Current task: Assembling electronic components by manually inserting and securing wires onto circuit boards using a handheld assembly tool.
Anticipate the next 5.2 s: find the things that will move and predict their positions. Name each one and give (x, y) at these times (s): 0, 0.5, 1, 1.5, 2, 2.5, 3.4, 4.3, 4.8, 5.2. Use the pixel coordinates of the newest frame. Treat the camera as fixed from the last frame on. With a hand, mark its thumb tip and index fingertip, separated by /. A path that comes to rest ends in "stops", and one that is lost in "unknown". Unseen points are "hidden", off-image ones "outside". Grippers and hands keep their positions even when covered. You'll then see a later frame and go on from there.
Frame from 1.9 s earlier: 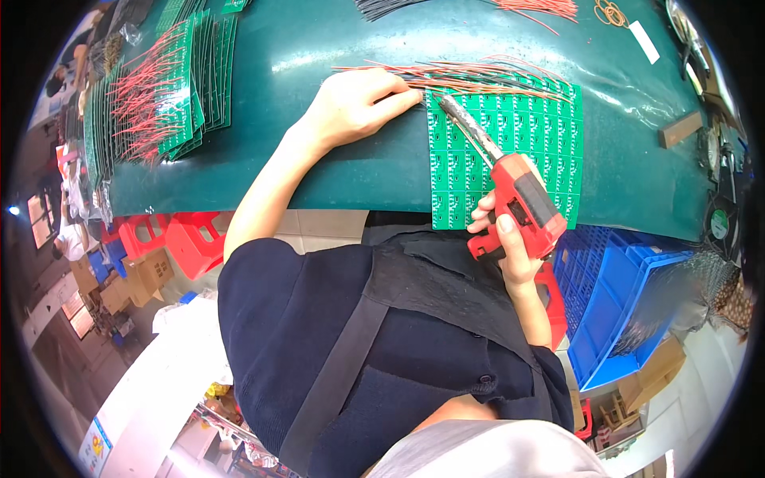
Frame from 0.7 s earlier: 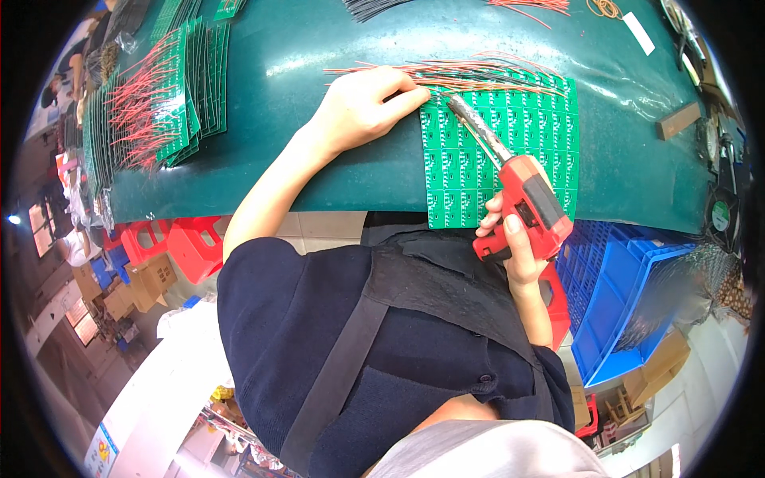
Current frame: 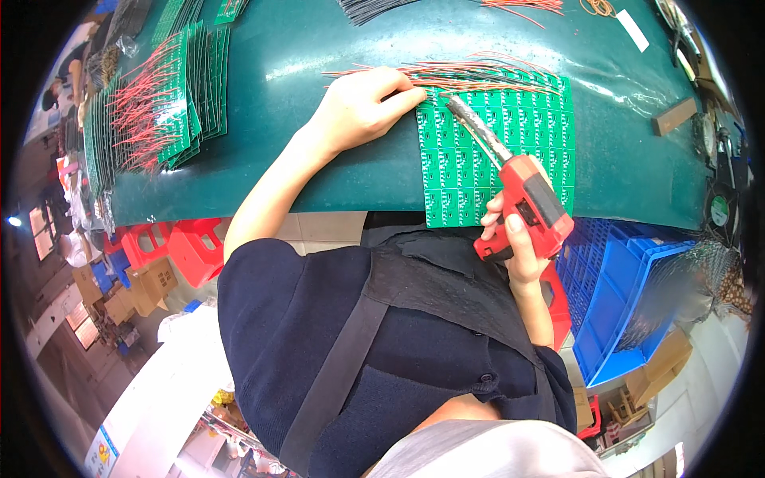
red soldering gun: (531, 202) (545, 208) (550, 209) (557, 214) (545, 206) (537, 205) (541, 206) (551, 205) (538, 203) (559, 209)
small bunch of black wires: hidden hidden hidden (297, 84) (427, 83) (445, 81) (449, 91) stops
left hand: (406, 99)/(423, 94) (411, 101)/(422, 94) (414, 103)/(418, 91) (287, 88)/(287, 76) (419, 88)/(421, 76) (445, 85)/(445, 70) (443, 96)/(440, 84) stops
right hand: (511, 215)/(512, 181) (527, 220)/(528, 178) (532, 223)/(540, 174) (541, 228)/(545, 178) (526, 222)/(535, 171) (515, 218)/(530, 171) (518, 221)/(527, 176) (529, 217)/(540, 173) (514, 216)/(517, 188) (541, 222)/(547, 178)

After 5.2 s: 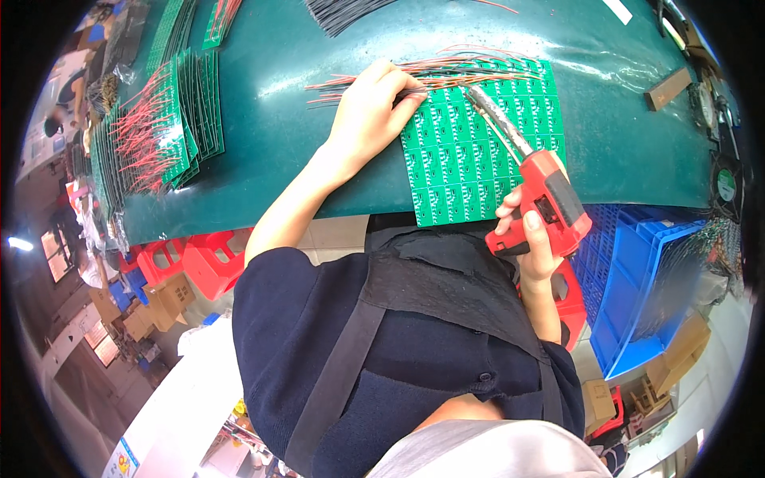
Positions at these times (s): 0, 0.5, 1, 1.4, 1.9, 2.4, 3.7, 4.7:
red soldering gun: (550, 197) (553, 198) (540, 195) (534, 191) (549, 196) (560, 196) stops
small bunch of black wires: (427, 91) (416, 78) (437, 89) (435, 89) (435, 88) (444, 71) (459, 84) (476, 80)
left hand: (421, 95)/(415, 88) (408, 87)/(415, 74) (423, 98)/(432, 90) (420, 97)/(428, 91) (420, 97)/(428, 91) (417, 85)/(431, 75) (446, 93)/(451, 86) (463, 87)/(466, 83)
right hand: (531, 212)/(536, 166) (533, 213)/(536, 166) (518, 212)/(523, 169) (518, 204)/(517, 173) (528, 209)/(538, 162) (541, 209)/(545, 172) (548, 209)/(552, 164) (540, 206)/(553, 166)

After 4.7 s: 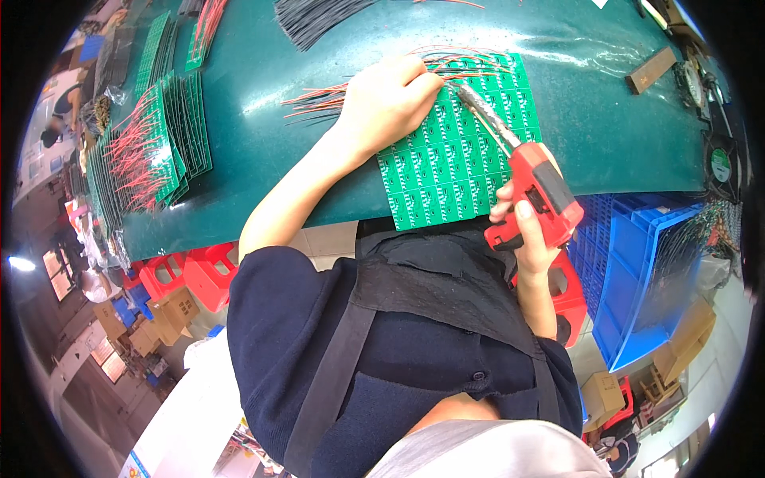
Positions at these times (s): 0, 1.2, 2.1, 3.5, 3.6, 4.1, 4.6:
red soldering gun: (540, 189) (579, 208) (558, 188) (565, 185) (566, 184) (576, 188) (576, 188)
small bunch of black wires: hidden outside (452, 79) (472, 79) (472, 79) (472, 82) (487, 78)
left hand: (433, 89)/(435, 85) (349, 5)/(337, 7) (427, 94)/(446, 81) (445, 93)/(464, 80) (445, 93)/(464, 80) (446, 93)/(463, 79) (461, 90)/(477, 77)
right hand: (518, 202)/(530, 161) (564, 220)/(563, 182) (542, 201)/(548, 156) (547, 196)/(558, 153) (548, 196)/(558, 153) (561, 202)/(561, 165) (561, 199)/(558, 171)

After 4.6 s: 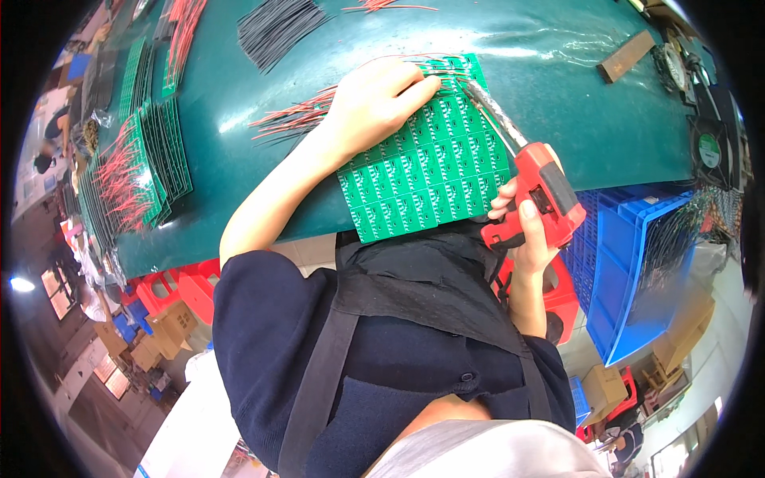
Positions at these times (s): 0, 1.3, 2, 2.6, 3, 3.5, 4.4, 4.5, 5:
red soldering gun: (544, 189) (554, 188) (552, 187) (549, 191) (567, 197) (571, 205) (587, 230) (586, 231) (576, 226)
small bunch of black wires: (443, 82) (464, 77) (467, 77) (465, 81) (467, 77) (460, 73) hidden hidden hidden
left hand: (418, 98)/(433, 83) (437, 88)/(456, 78) (441, 86)/(461, 78) (442, 89)/(457, 81) (446, 87)/(459, 79) (445, 83)/(452, 73) outside outside outside
right hand: (527, 202)/(524, 173) (536, 199)/(537, 169) (534, 198)/(536, 168) (534, 200)/(539, 168) (549, 204)/(566, 159) (557, 214)/(556, 176) (571, 239)/(580, 197) (572, 240)/(582, 198) (560, 237)/(565, 193)

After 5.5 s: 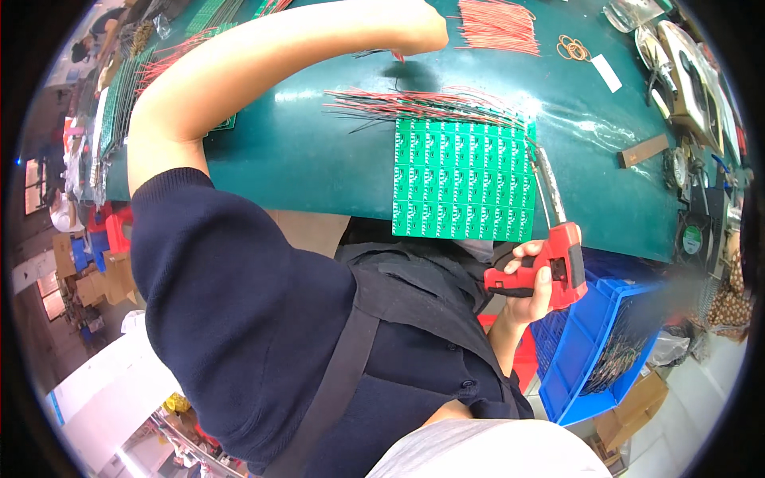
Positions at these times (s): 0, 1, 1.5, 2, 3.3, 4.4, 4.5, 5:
red soldering gun: (563, 261) (478, 215) (484, 225) (478, 224) (490, 227) (491, 228) (490, 228) (495, 232)
small bunch of red wires: (399, 55) (396, 133) (396, 143) (395, 140) (396, 141) (410, 138) stops
left hand: (400, 53)/(406, 43) (372, 134)/(392, 123) (371, 144)/(389, 134) (372, 142)/(391, 129) (374, 142)/(390, 133) (389, 140)/(410, 129) (388, 139)/(411, 130) (387, 144)/(403, 132)
right hand: (547, 269)/(553, 233) (458, 227)/(459, 201) (464, 240)/(465, 212) (458, 239)/(459, 215) (468, 238)/(467, 212) (471, 240)/(487, 201) (469, 242)/(482, 204) (478, 243)/(477, 216)

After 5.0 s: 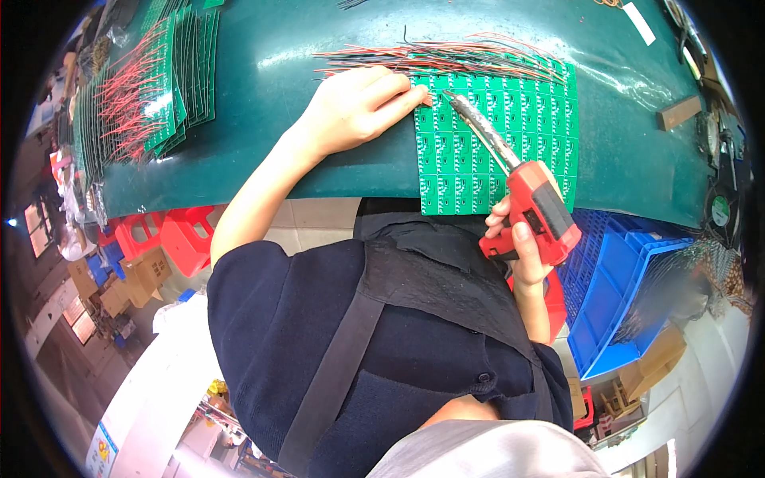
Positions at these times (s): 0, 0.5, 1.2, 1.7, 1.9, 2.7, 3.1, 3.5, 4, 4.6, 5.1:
red soldering gun: (538, 208) (536, 205) (549, 209) (540, 207) (540, 205) (556, 212) (551, 210) (555, 214) (565, 216) (558, 214) (573, 219)
small bunch of red wires: (428, 100) (427, 101) (429, 102) (447, 97) (447, 96) (465, 98) (464, 96) (463, 98) (475, 99) stops
left hand: (401, 108)/(419, 93) (401, 109)/(418, 95) (402, 107)/(432, 89) (419, 104)/(444, 90) (420, 102)/(445, 88) (437, 104)/(459, 91) (437, 101)/(462, 89) (435, 100)/(456, 90) (446, 101)/(472, 91) (452, 97)/(477, 90) (455, 99)/(474, 91)
right hand: (521, 224)/(515, 187) (517, 220)/(528, 167) (534, 222)/(537, 172) (522, 221)/(525, 180) (522, 220)/(530, 177) (538, 225)/(537, 188) (529, 222)/(540, 177) (533, 224)/(542, 178) (550, 227)/(556, 182) (539, 224)/(551, 180) (557, 230)/(562, 184)

